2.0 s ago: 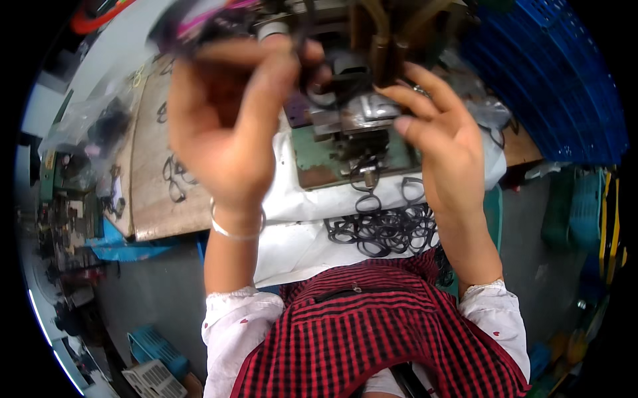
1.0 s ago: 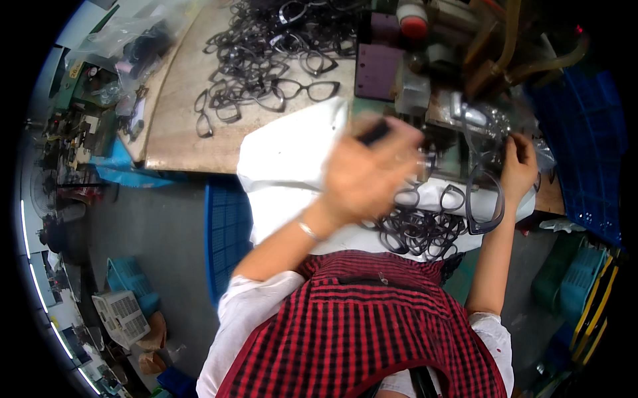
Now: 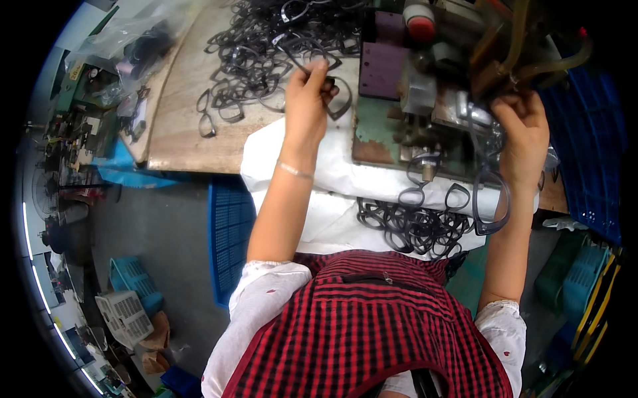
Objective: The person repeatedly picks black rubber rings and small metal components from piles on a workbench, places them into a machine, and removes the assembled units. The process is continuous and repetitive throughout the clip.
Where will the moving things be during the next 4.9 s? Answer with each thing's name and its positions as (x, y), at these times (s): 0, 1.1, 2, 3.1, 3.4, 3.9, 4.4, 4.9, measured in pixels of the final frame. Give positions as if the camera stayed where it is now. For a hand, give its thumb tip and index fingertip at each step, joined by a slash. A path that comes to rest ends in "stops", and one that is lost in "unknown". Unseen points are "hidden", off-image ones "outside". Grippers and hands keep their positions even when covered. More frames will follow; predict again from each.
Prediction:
black eyeglass frame: (319, 82) (488, 179) (486, 168) hidden hidden hidden hidden hidden
black eyeglass frame: hidden (320, 58) (320, 57) (415, 23) (474, 175) stops
black eyeglass frame: (205, 113) (205, 113) (205, 113) (205, 113) (205, 113) (205, 113) (208, 112) (256, 94)
left hand: (313, 59)/(326, 60) (489, 141)/(504, 176) (379, 67)/(370, 61) (455, 51)/(466, 46) (476, 138)/(487, 166) (484, 141)/(491, 168) (200, 107)/(204, 95) (268, 88)/(263, 84)
right hand: (497, 105)/(505, 83) (515, 129)/(517, 128) (513, 135)/(515, 126) (486, 126)/(494, 95) (493, 135)/(501, 131) (513, 132)/(513, 126) (510, 133)/(511, 123) (511, 150)/(515, 131)

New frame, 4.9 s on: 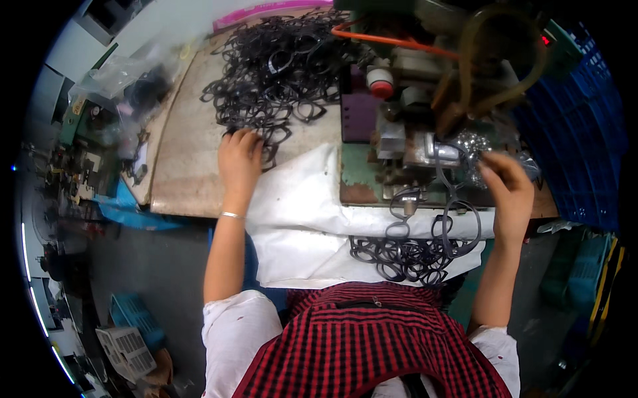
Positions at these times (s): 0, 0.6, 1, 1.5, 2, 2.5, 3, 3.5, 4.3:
black eyeglass frame: (249, 144) (369, 48) (383, 83) (452, 203) (453, 195) (444, 195) (444, 195) hidden hidden
black eyeglass frame: hidden hidden hidden (256, 154) (256, 154) (258, 146) (260, 150) (304, 140) (462, 199)
left hand: (259, 139)/(254, 135) (388, 54)/(383, 40) (375, 86)/(374, 72) (441, 205)/(450, 205) (433, 230)/(445, 207) (281, 130)/(269, 144) (277, 127)/(272, 143) (283, 114)/(269, 87) (436, 200)/(451, 201)
right hand: (483, 172)/(486, 154) (446, 138)/(458, 106) (442, 156)/(459, 114) (480, 166)/(484, 164) (489, 156)/(489, 150) (471, 149)/(473, 143) (464, 139)/(470, 116) (439, 149)/(454, 113) (490, 152)/(490, 148)

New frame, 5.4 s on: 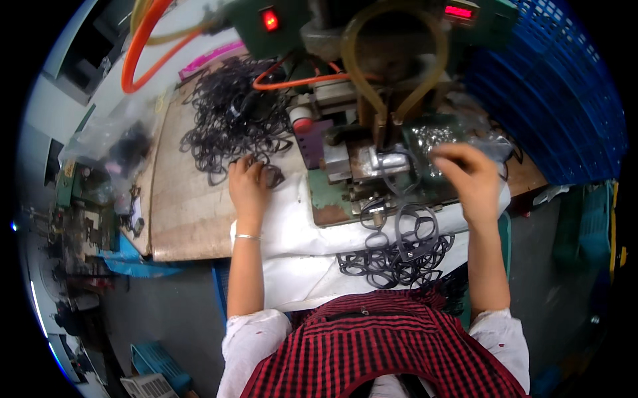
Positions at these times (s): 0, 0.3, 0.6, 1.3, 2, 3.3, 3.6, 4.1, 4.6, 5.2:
black eyeglass frame: (261, 175) (267, 170) (285, 116) (357, 167) (401, 203) (407, 201) (407, 201) hidden hidden hidden
black eyeglass frame: hidden hidden hidden hidden hidden (233, 179) (255, 176) (233, 177) (404, 207) (405, 202)
left hand: (260, 169)/(259, 165) (251, 157)/(251, 158) (247, 120)/(249, 106) (436, 285)/(442, 279) (399, 208)/(400, 199) (264, 170)/(256, 158) (264, 189)/(267, 179) (243, 190)/(242, 182) (390, 212)/(396, 211) (225, 161)/(224, 151)
right hand: (438, 162)/(436, 152) (392, 146)/(401, 116) (383, 159)/(394, 120) (443, 160)/(448, 155) (451, 141)/(448, 137) (463, 183)/(463, 176) (399, 141)/(403, 117) (389, 161)/(395, 127) (450, 146)/(452, 143) (451, 158)/(451, 151)

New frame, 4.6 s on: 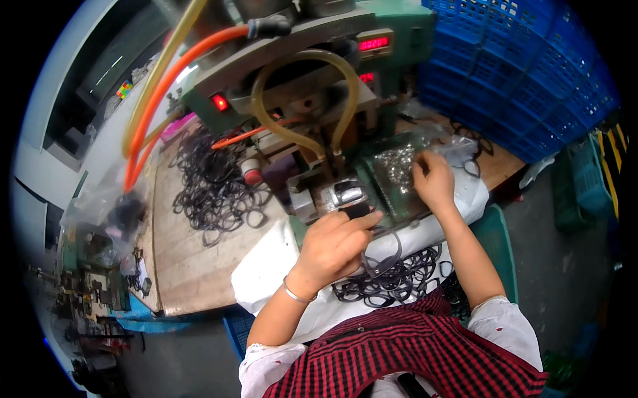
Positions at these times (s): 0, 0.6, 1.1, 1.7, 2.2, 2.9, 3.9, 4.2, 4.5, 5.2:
black eyeglass frame: hidden hidden (246, 222) (241, 207) (372, 227) (372, 229) (372, 229) hidden hidden hidden
black eyeglass frame: hidden hidden (261, 212) (262, 211) (262, 210) (262, 210) (243, 222) (241, 174) (359, 255) (395, 212)
black eyeglass frame: hidden hidden (259, 230) (256, 234) (252, 240) stops
left hand: (362, 240)/(365, 238) (215, 219)/(213, 210) (252, 223)/(252, 216) (226, 214)/(222, 207) (369, 237)/(366, 238) (316, 268)/(311, 260) (240, 221)/(246, 219) (241, 170)/(243, 160) (342, 238)/(365, 247) (364, 207)/(387, 219)
right hand: (415, 165)/(418, 161) (419, 176)/(418, 169) (434, 195)/(432, 188) (347, 184)/(348, 154) (412, 178)/(416, 170) (403, 174)/(404, 168) (357, 179)/(359, 153) (346, 183)/(350, 155) (411, 195)/(413, 175) (396, 175)/(393, 168)

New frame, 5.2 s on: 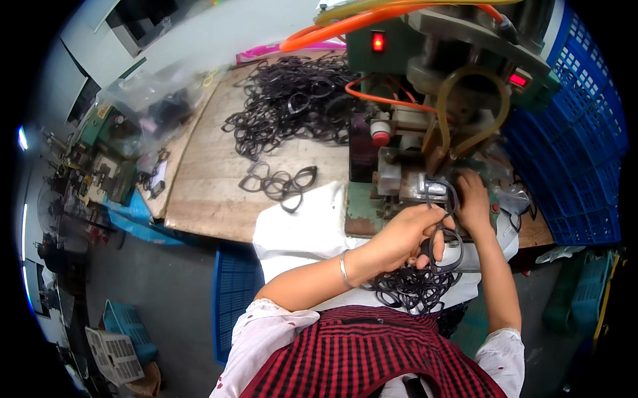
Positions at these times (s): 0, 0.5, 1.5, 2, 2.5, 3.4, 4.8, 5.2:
black eyeglass frame: (280, 184) (289, 178) (372, 130) (437, 224) (439, 226) (439, 226) hidden hidden
black eyeglass frame: (283, 186) (292, 180) (375, 140) (428, 244) (407, 247) (400, 266) (436, 230) (428, 227)
left hand: (438, 206)/(450, 226) (296, 169)/(296, 166) (364, 117)/(364, 100) (433, 206)/(442, 217) (401, 215)/(408, 218) (400, 219)/(429, 243) (411, 242)/(430, 236) (297, 168)/(288, 161)
right hand: (457, 192)/(458, 184) (463, 180)/(464, 173) (434, 176)/(443, 152) (473, 196)/(478, 193) (480, 196)/(480, 190) (461, 193)/(464, 177) (479, 195)/(480, 190) (470, 191)/(471, 185)

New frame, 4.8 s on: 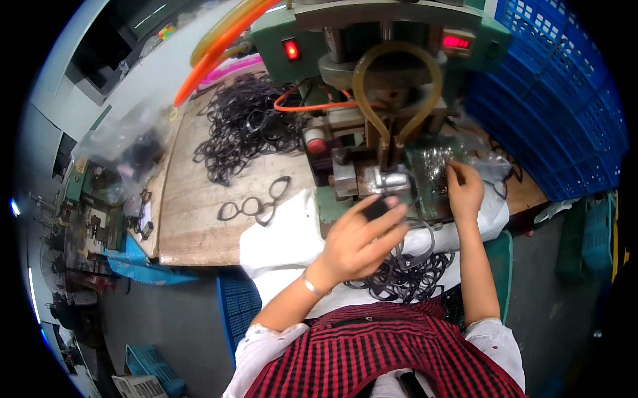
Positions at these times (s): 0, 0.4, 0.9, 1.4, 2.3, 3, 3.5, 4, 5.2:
black eyeglass frame: (273, 200) (273, 200) (265, 172) (297, 147) (399, 222) (393, 220) (393, 220) hidden hidden
black eyeglass frame: (240, 208) (240, 208) (240, 208) (240, 208) (240, 208) (235, 207) (245, 193) (236, 193) (441, 214)
left hand: (382, 236)/(399, 228) (265, 185)/(256, 180) (271, 173)/(268, 171) (282, 153)/(281, 141) (395, 224)/(402, 224) (224, 216)/(226, 208) (256, 202)/(250, 196) (234, 178)/(234, 180) (278, 122)/(271, 111)
right hand: (454, 170)/(454, 165) (442, 169)/(442, 163) (438, 178)/(438, 167) (392, 165)/(402, 140) (430, 169)/(423, 152) (458, 161)/(453, 158) (420, 162)/(419, 154) (389, 181)/(404, 142) (446, 173)/(447, 167)

